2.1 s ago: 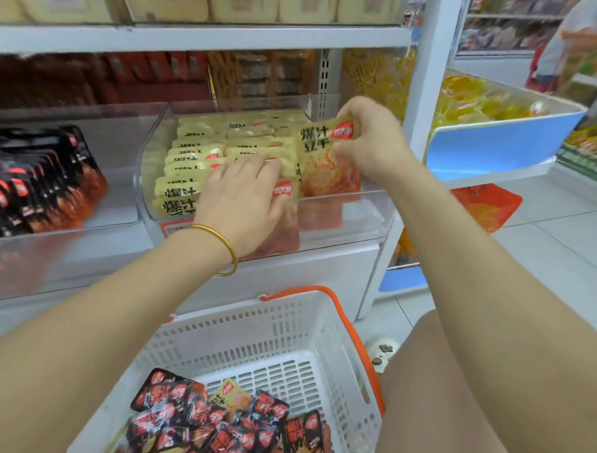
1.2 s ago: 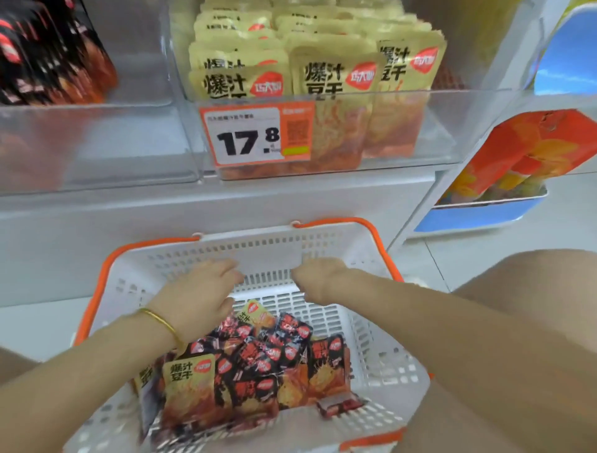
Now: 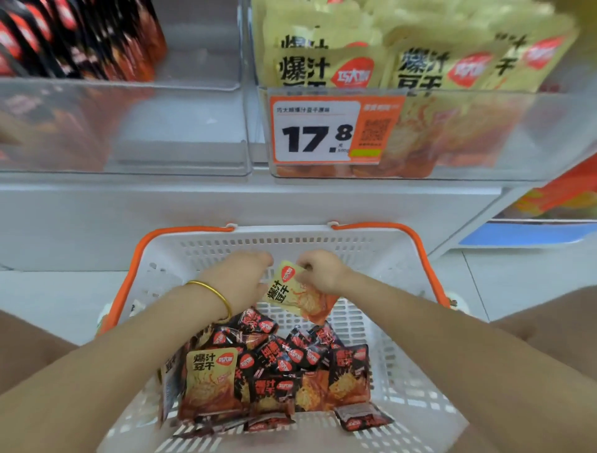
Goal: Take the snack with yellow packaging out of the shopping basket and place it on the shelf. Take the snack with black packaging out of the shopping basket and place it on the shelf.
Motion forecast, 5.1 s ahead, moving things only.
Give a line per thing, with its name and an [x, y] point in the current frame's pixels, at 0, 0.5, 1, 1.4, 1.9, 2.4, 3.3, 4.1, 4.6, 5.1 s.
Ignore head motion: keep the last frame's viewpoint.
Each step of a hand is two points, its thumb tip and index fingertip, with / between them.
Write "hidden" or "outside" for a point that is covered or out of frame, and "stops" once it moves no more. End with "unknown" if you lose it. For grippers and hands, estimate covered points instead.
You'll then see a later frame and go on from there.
yellow snack packet: [300, 292] [458, 153] [549, 19] [503, 91] [511, 103] stops
black snack packet: [348, 376] [348, 376] [348, 376] [348, 376] [348, 376] [351, 358] outside outside outside outside
left hand: [271, 278]/[275, 258] [482, 87]/[479, 36] [494, 53]/[498, 4] [481, 77]/[492, 35] [278, 308]/[287, 292] [294, 304]/[301, 288] outside [8, 29]/[32, 17] outside [170, 280]/[183, 266]
right hand: [299, 275]/[306, 280] [479, 126]/[506, 51] [556, 45]/outside [581, 44]/outside [359, 311]/[353, 319] [353, 337]/[352, 334] outside outside outside [252, 309]/[250, 309]

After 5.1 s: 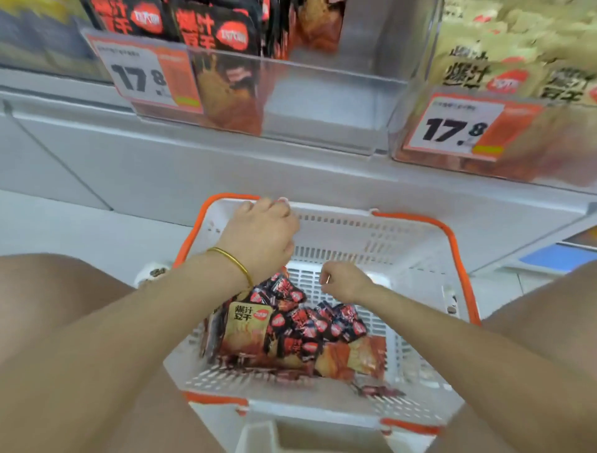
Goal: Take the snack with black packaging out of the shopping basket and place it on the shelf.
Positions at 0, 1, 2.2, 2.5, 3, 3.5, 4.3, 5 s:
black snack packet: hidden [339, 220] outside outside [341, 51] [341, 51] [341, 51] hidden
black snack packet: hidden hidden hidden hidden hidden [324, 305] [323, 62] [330, 9]
left hand: [292, 232]/[292, 226] [329, 199]/[320, 195] [266, 16]/[254, 24] [271, 14]/outside [318, 231]/[307, 236] [316, 252]/[318, 241] outside [263, 10]/[252, 24]
right hand: [324, 278]/[321, 279] [340, 207]/[338, 194] outside outside [348, 292]/[357, 298] [337, 299]/[341, 295] [316, 73]/[320, 43] outside/[344, 8]

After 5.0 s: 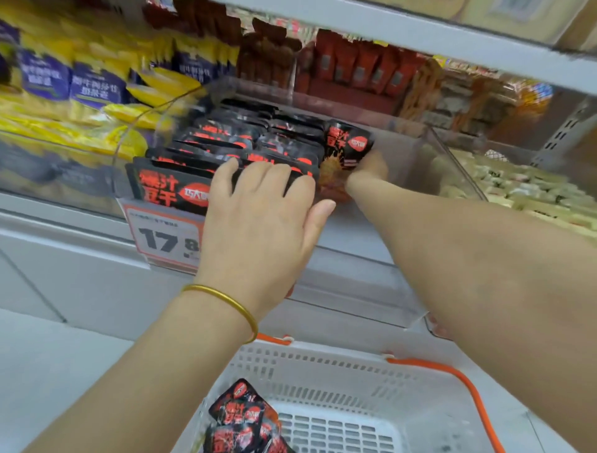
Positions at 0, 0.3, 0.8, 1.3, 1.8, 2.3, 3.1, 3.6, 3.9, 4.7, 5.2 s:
black snack packet: [343, 159] [340, 160] [394, 235] [394, 235] [394, 235] [394, 235] hidden hidden hidden hidden hidden
black snack packet: hidden hidden outside outside [393, 442] [418, 124] [341, 161] [395, 206] [395, 206] [395, 206] hidden
black snack packet: hidden hidden hidden hidden hidden hidden hidden hidden hidden [359, 449] [430, 158]
left hand: [321, 199]/[297, 195] [323, 198]/[299, 178] [373, 426]/[367, 406] outside/[349, 441] [388, 389]/[376, 370] [319, 179]/[307, 154] [317, 207]/[300, 179] [363, 364]/[356, 328] [353, 440]/[346, 405] [350, 394]/[346, 380] [332, 177]/[325, 149]
right hand: [362, 154]/[357, 161] [355, 148]/[366, 144] [383, 433]/[388, 436] outside [404, 393]/[398, 382] [399, 130]/[414, 121] [356, 167]/[359, 164] [376, 398]/[383, 404] outside [380, 406]/[377, 408] [404, 177]/[417, 152]

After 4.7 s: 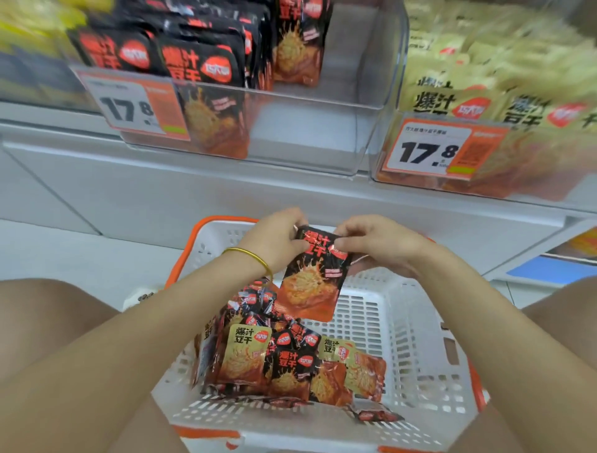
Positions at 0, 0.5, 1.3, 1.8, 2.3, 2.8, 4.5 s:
black snack packet: [314, 274] outside [304, 40] [294, 53] [294, 53] [294, 53] hidden
black snack packet: hidden hidden hidden hidden [290, 363] [292, 296] [284, 21]
left hand: [307, 237]/[304, 228] outside [238, 65]/[235, 47] [246, 90]/[249, 73] [280, 256]/[284, 243] [296, 270]/[290, 261] [231, 54]/[227, 28]
right hand: [332, 244]/[328, 245] [313, 1]/outside [310, 51]/[325, 46] [291, 56]/[312, 31] [303, 361]/[308, 358] [310, 275]/[310, 273] [291, 34]/[312, 13]

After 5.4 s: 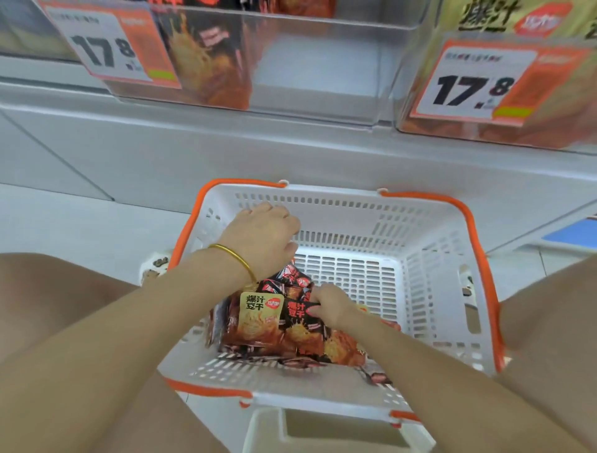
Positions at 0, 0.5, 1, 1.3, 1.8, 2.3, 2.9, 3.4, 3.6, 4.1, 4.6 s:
black snack packet: [303, 327] [311, 258] outside outside outside outside outside outside outside hidden hidden
black snack packet: hidden hidden hidden hidden hidden hidden [318, 312] [325, 298] [327, 260] outside outside
left hand: [297, 235]/[298, 222] [312, 237]/[306, 227] outside outside outside outside [314, 240]/[315, 236] [312, 249]/[317, 233] [329, 244]/[324, 230] outside outside
right hand: [310, 306]/[322, 308] [329, 231]/[332, 230] outside outside outside outside [335, 318]/[341, 315] [338, 286]/[346, 283] [343, 240]/[345, 243] outside outside

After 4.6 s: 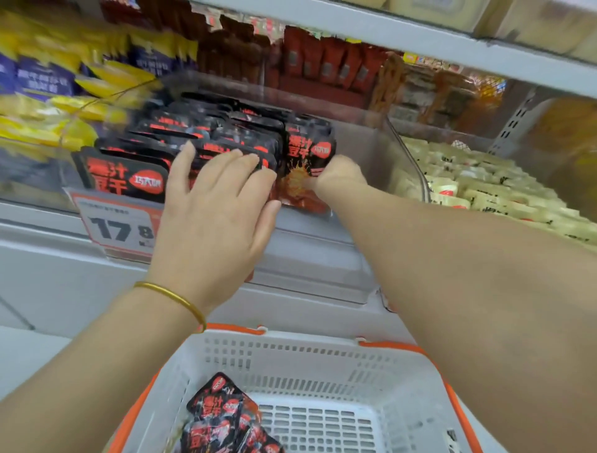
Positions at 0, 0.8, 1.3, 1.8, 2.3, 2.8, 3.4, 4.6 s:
black snack packet: [308, 170] [306, 214] [306, 214] [306, 214] [306, 214] [306, 214] hidden hidden
black snack packet: hidden outside outside outside [308, 423] [379, 217] [305, 172] [298, 218]
left hand: [271, 200]/[263, 180] [314, 350]/[320, 328] [294, 448]/[289, 438] [289, 418]/[289, 402] [293, 378]/[276, 339] [288, 197]/[274, 162] [277, 203]/[267, 175] [264, 408]/[259, 390]
right hand: [307, 175]/[319, 172] [356, 312]/[366, 318] outside outside [326, 405]/[333, 413] [356, 215]/[368, 192] [293, 183]/[314, 180] outside/[275, 425]

